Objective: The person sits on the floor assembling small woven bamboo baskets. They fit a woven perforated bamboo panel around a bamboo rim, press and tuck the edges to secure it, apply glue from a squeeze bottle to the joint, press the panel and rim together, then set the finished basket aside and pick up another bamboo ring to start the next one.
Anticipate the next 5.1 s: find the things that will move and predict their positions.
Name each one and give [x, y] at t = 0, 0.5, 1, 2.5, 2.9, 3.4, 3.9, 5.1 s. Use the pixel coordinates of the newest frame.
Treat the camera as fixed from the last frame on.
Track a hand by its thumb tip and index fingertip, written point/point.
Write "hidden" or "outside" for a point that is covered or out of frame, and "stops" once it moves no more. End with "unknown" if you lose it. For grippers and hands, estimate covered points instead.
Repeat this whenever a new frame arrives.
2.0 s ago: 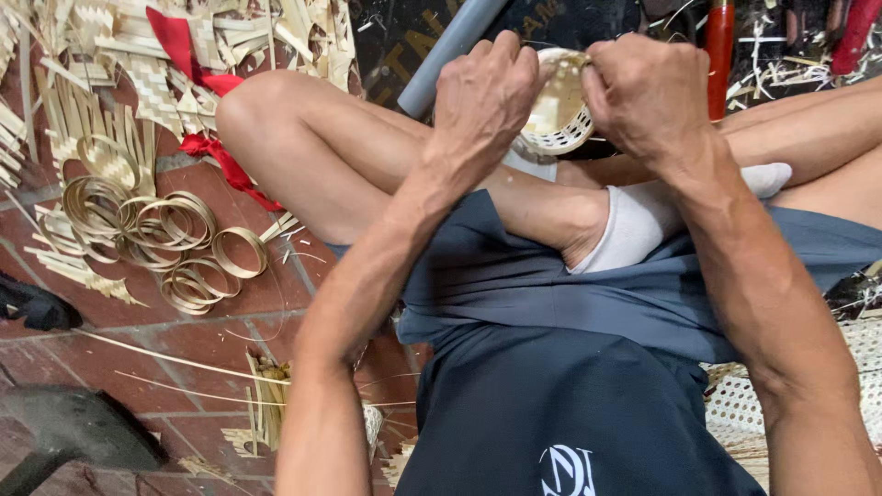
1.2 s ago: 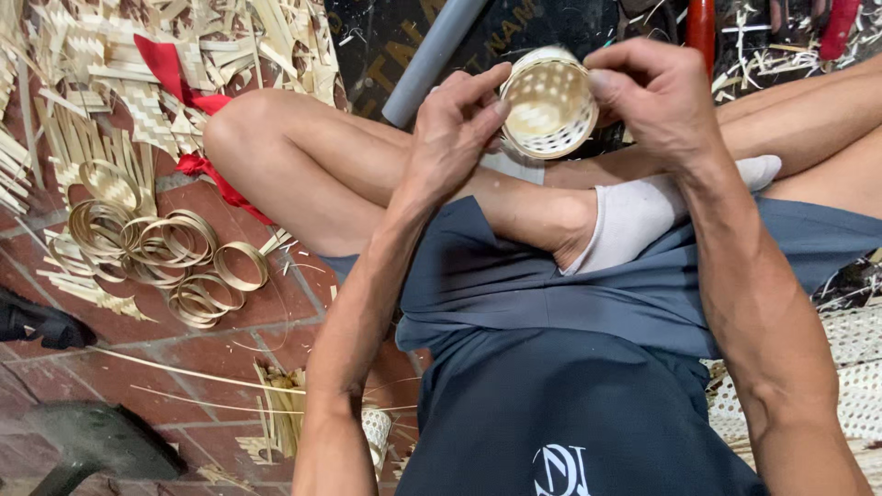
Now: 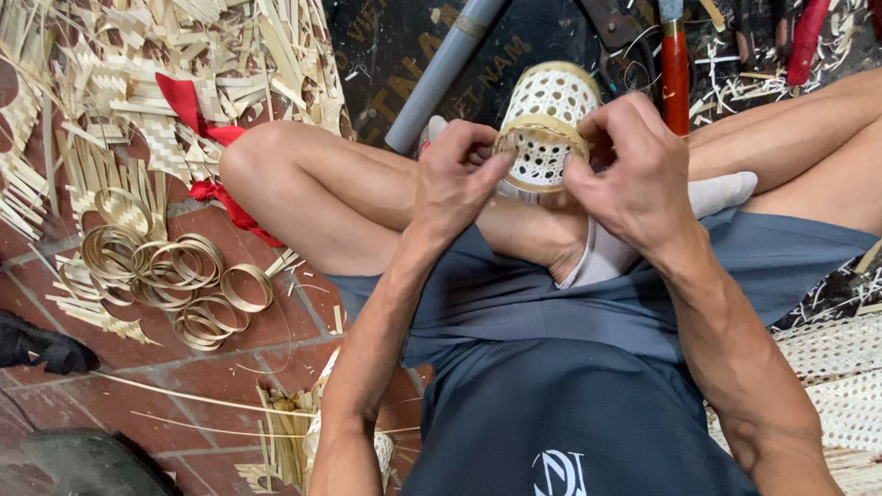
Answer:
small woven bamboo basket: [546, 127] [513, 119] [518, 126] [553, 163] [556, 166] [555, 152] [555, 234] [533, 225]
left hand: [512, 153]/[498, 136] [517, 133]/[514, 123] [508, 133]/[512, 110] [541, 127]/[551, 112] [546, 127]/[553, 118] [537, 109]/[538, 94] [513, 260]/[547, 162] [553, 287]/[517, 195]
right hand: [569, 153]/[587, 129] [529, 131]/[544, 128] [534, 118]/[550, 123] [558, 118]/[577, 118] [568, 126]/[582, 123] [574, 114]/[585, 101] [559, 156]/[556, 160] [556, 216]/[573, 197]

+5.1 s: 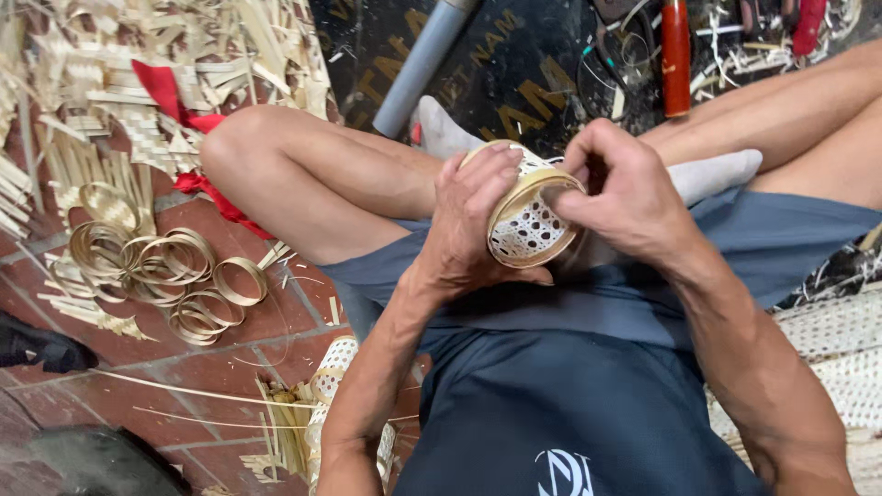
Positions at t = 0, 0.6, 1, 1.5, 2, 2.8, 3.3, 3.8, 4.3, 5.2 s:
small woven bamboo basket: [529, 209] [539, 204] [546, 237] [530, 217] [552, 224] [528, 199] [540, 242] [529, 242] [533, 237] [527, 183]
curved bamboo rim strip: [535, 216] [542, 211] [551, 244] [532, 221] [557, 230] [554, 229] [545, 239] [534, 240] [539, 237] [538, 179]
left hand: [552, 275]/[511, 176] [545, 221]/[512, 161] [534, 277]/[527, 196] [542, 223]/[504, 172] [567, 245]/[530, 200] [528, 225]/[548, 186] [548, 286]/[552, 177] [540, 281]/[542, 195] [531, 293]/[541, 179] [546, 239]/[498, 128]
right hand: [554, 200]/[572, 179] [552, 178]/[581, 160] [563, 210]/[570, 192] [555, 210]/[569, 179] [561, 188]/[584, 178] [604, 279]/[579, 252] [537, 312]/[527, 285] [514, 308]/[496, 281] [540, 305]/[533, 285] [551, 232]/[558, 210]

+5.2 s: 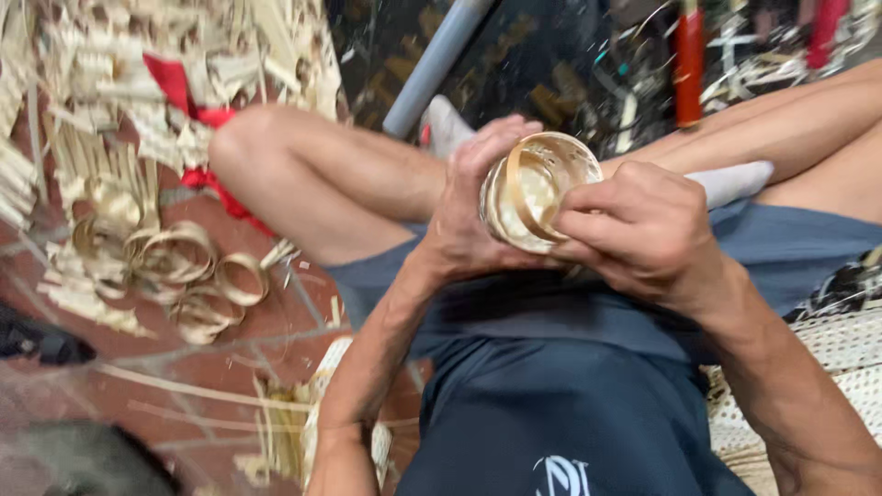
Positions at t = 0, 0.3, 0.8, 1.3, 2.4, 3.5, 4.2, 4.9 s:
small woven bamboo basket: [537, 193] [584, 109] [579, 135] [579, 135] [599, 136] [589, 129] [579, 125] [575, 151]
curved bamboo rim strip: [549, 189] [583, 106] [566, 112] [599, 146] [588, 144] [578, 138] [573, 128] [571, 158]
left hand: [553, 250]/[510, 137] [552, 165]/[549, 66] [524, 197]/[542, 168] [535, 263]/[548, 241] [586, 221]/[599, 190] [569, 191]/[572, 181] [551, 187]/[547, 180] [526, 229]/[558, 205]
right hand: [559, 243]/[568, 220] [558, 163]/[578, 150] [602, 203]/[580, 179] [693, 243]/[668, 214] [642, 194]/[635, 178] [624, 194]/[623, 178] [576, 184]/[584, 177] [615, 223]/[596, 195]

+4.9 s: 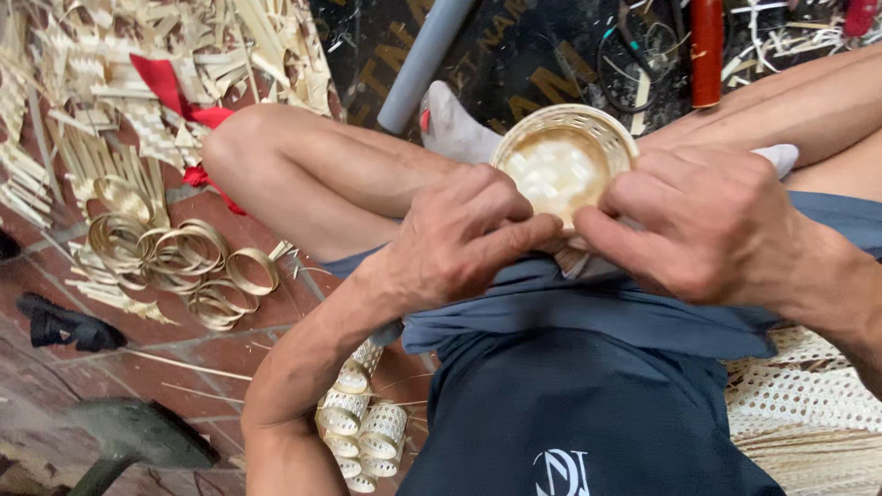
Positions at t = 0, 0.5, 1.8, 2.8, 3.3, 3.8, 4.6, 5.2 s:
small woven bamboo basket: [562, 168] [535, 205] [536, 171] [541, 108] [556, 126] stops
curved bamboo rim strip: [562, 168] [535, 205] hidden hidden hidden hidden hidden hidden
left hand: [517, 243]/[547, 220] [519, 266]/[520, 244] [512, 236]/[517, 225] [495, 122]/[495, 76] [529, 97]/[526, 77] [539, 116]/[540, 99] [542, 118]/[539, 110] [551, 164]/[546, 134]
right hand: [611, 237]/[589, 209] [562, 256]/[573, 236] [617, 211]/[614, 184] [580, 96]/[582, 64] [562, 84]/[592, 91] [572, 87]/[598, 97] [581, 108]/[588, 105] [592, 155]/[592, 127]

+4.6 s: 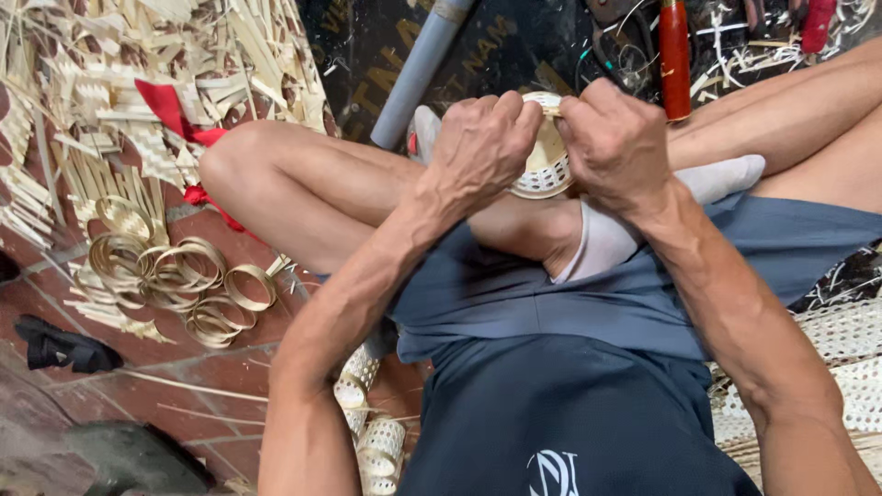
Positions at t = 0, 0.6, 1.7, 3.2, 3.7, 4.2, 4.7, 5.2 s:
small woven bamboo basket: [543, 146] [541, 140] [539, 345] [536, 404] [529, 264] [535, 246] [530, 240] [552, 205]
left hand: [524, 130]/[521, 123] [533, 172]/[526, 144] [503, 294]/[500, 285] [497, 375]/[518, 356] [515, 292]/[516, 283] [533, 271]/[524, 272] [510, 208]/[498, 189] [521, 251]/[494, 210]
right hand: [560, 120]/[566, 117] [571, 163]/[570, 137] [562, 297]/[532, 274] [588, 377]/[567, 349] [558, 288]/[570, 284] [556, 263]/[578, 264] [547, 228]/[546, 186] [610, 200]/[627, 189]

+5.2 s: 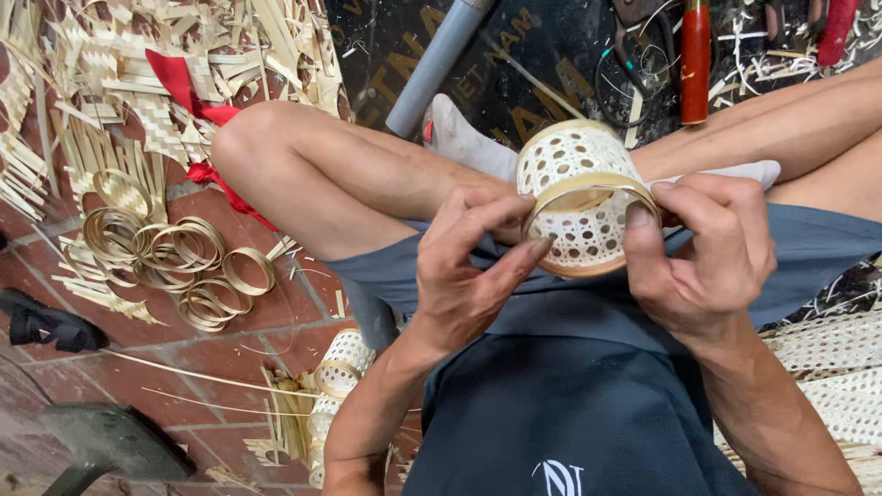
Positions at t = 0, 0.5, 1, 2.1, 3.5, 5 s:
small woven bamboo basket: [582, 197] [559, 211] [578, 274] [550, 124] [544, 131] [572, 129]
left hand: [547, 241]/[525, 199] [551, 264]/[538, 232] [519, 262]/[526, 228] [519, 145]/[509, 117] [518, 128]/[512, 113] [542, 113]/[544, 102]
right hand: [637, 196]/[658, 186] [618, 227]/[637, 208] [635, 243]/[638, 225] [584, 115]/[587, 95] [588, 70]/[584, 53] [590, 90]/[574, 84]

